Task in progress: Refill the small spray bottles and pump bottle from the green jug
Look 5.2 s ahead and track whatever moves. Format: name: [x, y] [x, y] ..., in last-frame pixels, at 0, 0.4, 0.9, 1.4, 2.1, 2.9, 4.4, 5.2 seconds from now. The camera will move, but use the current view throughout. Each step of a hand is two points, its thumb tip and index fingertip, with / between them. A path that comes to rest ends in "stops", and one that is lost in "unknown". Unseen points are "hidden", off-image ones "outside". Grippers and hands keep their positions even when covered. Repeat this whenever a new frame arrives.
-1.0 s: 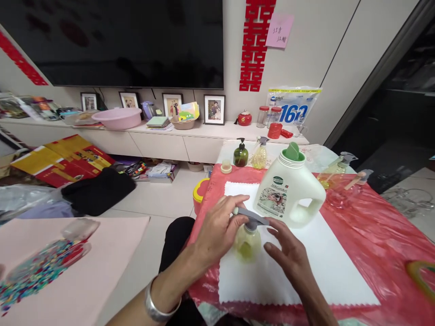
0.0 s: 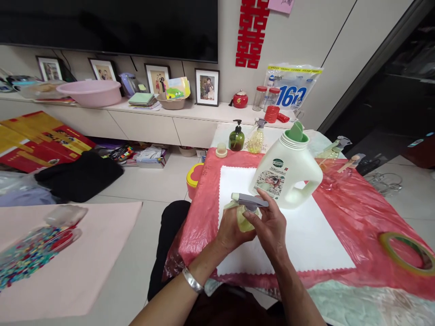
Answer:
yellow translucent spray bottle: [245, 220] [242, 218] [245, 219] [248, 218] [238, 209] [238, 200] stops
grey and green trigger spray head: [250, 202] [251, 208] [256, 207] [291, 205] [270, 217] [261, 213] stops
pale green detergent jug: [285, 170] [285, 170] [285, 170] [285, 170] [285, 170] [285, 170] [312, 203] [310, 204]
left hand: [259, 226]/[257, 207] [258, 230]/[248, 203] [257, 230]/[245, 201] [259, 233]/[245, 202] [251, 218]/[232, 195] [250, 209]/[232, 188] stops
right hand: [245, 210]/[255, 191] [251, 213]/[252, 191] [251, 213]/[253, 190] [273, 202]/[269, 189] [278, 223]/[274, 214] [309, 199]/[317, 191] [348, 195]/[344, 192] [345, 195]/[338, 189]

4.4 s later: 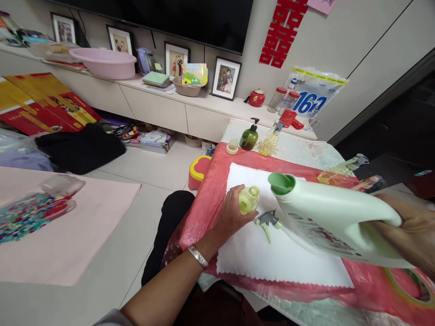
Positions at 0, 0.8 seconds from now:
right hand: [370, 217]/[363, 213] [365, 217]/[354, 209]

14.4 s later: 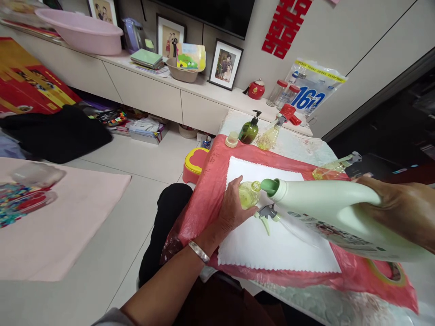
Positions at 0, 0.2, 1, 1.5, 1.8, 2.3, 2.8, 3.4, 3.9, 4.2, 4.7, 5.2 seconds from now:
grey and green trigger spray head: [267, 212] [267, 212] [267, 212] [267, 212] [267, 212] [273, 211] [411, 213] [300, 177] [268, 183] [266, 184] [262, 184] [261, 183]
pale green detergent jug: [336, 216] [334, 204] [327, 168] [316, 175] [329, 176] stops

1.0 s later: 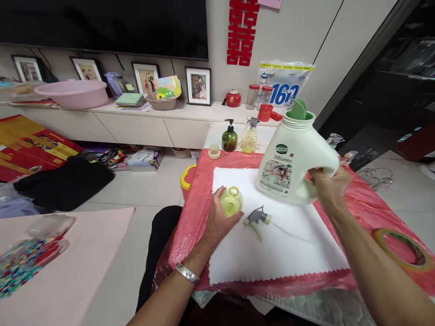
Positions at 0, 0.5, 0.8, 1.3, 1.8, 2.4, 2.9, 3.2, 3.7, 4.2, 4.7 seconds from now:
yellow translucent spray bottle: [231, 202] [230, 203] [230, 201] [234, 206] [234, 206] [235, 206] [234, 207] [234, 207] [233, 210] [234, 211] [236, 215]
grey and green trigger spray head: [256, 216] [256, 216] [256, 216] [262, 213] [360, 192] [265, 175] [243, 187] [243, 188] [239, 190] stops
pale green detergent jug: [294, 158] [287, 168] [292, 168] stops
right hand: [308, 168]/[312, 172] [299, 181]/[301, 179] [292, 208]/[292, 201] [269, 218]/[269, 211] [330, 186]/[319, 172] [261, 178]/[255, 168] [241, 193]/[237, 187] [240, 195]/[235, 191] [239, 196]/[236, 195] stops

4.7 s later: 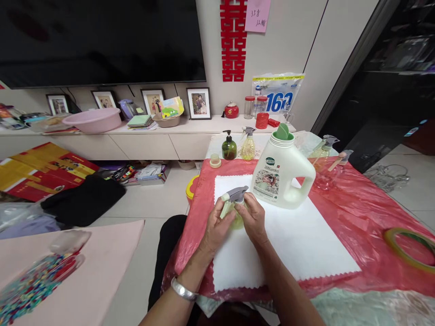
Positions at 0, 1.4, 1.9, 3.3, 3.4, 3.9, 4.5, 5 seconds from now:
left hand: [236, 210]/[234, 195] [235, 200]/[237, 195] [239, 199]/[237, 195] [238, 200]/[234, 195] [238, 200]/[234, 195] [240, 200]/[235, 196] [238, 200]/[234, 197] [236, 199]/[234, 198]
right hand: [237, 203]/[236, 201] [236, 206]/[239, 195] [240, 204]/[240, 197] [244, 202]/[241, 195] [243, 202]/[241, 195] [242, 204]/[242, 194] [240, 206]/[242, 193] [240, 204]/[238, 195]

